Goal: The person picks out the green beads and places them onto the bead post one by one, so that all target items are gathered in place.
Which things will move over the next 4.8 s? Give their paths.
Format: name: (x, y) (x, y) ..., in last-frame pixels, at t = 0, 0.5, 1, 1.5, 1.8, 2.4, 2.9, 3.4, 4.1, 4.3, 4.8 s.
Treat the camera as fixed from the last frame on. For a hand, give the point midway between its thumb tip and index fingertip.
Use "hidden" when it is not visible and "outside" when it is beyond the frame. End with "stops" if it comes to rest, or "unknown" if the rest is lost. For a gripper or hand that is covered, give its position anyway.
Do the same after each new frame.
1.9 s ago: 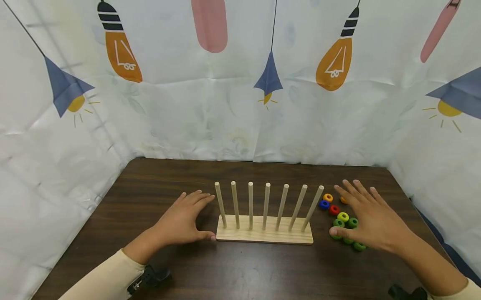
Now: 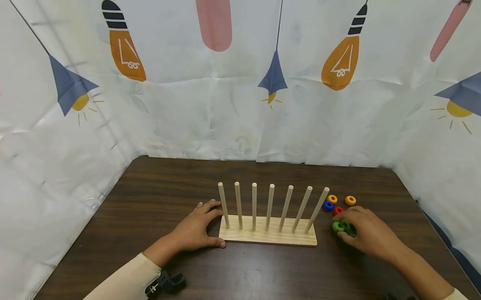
green wooden bead: (338, 227) (339, 217) (340, 205) (342, 193) (342, 188) (339, 182) (328, 181) (319, 183) (307, 184) (303, 184) (294, 185)
right hand: (327, 231) (328, 222) (329, 211) (330, 199) (331, 192) (325, 187) (315, 186) (304, 187) (292, 188) (289, 189) (282, 189)

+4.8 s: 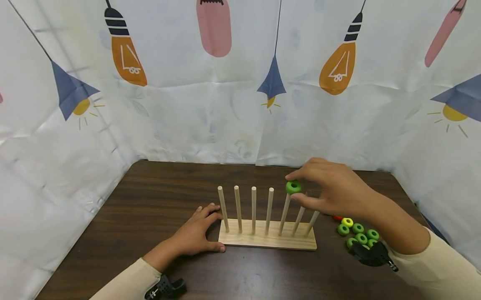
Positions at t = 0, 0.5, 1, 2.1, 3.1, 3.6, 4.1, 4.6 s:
green wooden bead: (293, 187) (285, 187) (278, 187) (259, 186) (242, 183) (232, 184) (223, 183) (218, 185)
right hand: (281, 192) (272, 192) (264, 191) (245, 190) (228, 189) (218, 190) (208, 189) (203, 191)

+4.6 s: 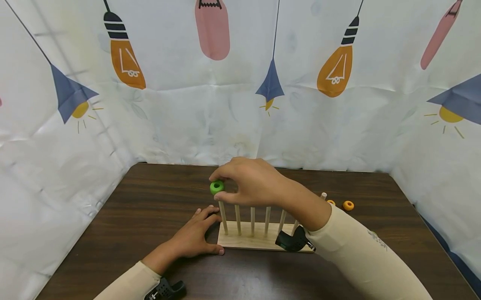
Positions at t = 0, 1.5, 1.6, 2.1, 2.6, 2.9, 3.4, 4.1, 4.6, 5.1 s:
green wooden bead: (217, 187) (226, 232) stops
green wooden bead: hidden (370, 235) (370, 235) (370, 235) (370, 235) (370, 235) (371, 235) (370, 232) (370, 223) (365, 215)
right hand: (202, 193) (307, 185) (315, 188) (340, 206) (352, 226) (361, 232) (368, 240) (363, 239) (360, 230) (356, 220)

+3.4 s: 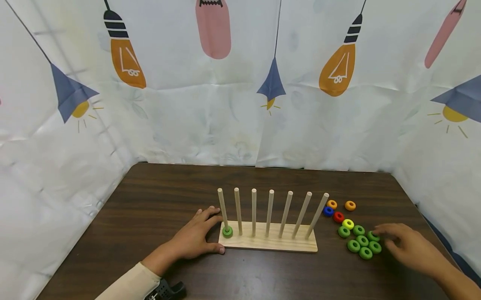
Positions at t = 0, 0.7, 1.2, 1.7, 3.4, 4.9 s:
green wooden bead: (374, 236) (373, 233) (373, 224) (368, 216) (350, 195) (330, 191)
right hand: (370, 241) (365, 240) (362, 230) (358, 221) (341, 198) (318, 192)

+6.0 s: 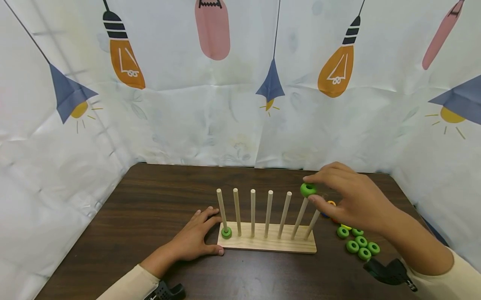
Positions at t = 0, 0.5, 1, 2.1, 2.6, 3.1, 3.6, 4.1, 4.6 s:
green wooden bead: (308, 190) (300, 190) (294, 191) (275, 189) (266, 188) (256, 186) (247, 187) (238, 185) (227, 187)
right hand: (296, 191) (289, 191) (282, 192) (264, 192) (255, 191) (245, 190) (234, 189) (224, 186) (212, 188)

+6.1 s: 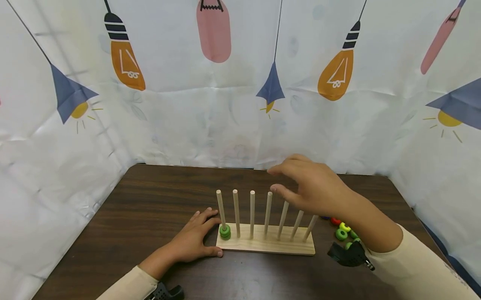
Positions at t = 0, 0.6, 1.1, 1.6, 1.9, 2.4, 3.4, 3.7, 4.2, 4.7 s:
green wooden bead: hidden (371, 250) (371, 250) (371, 250) (371, 250) (371, 250) (370, 245) (368, 237) (360, 227) (357, 220)
right hand: (259, 184) (311, 183) (338, 198) (354, 221) (360, 236) (362, 249) (361, 250) (358, 242) (351, 232) (348, 225)

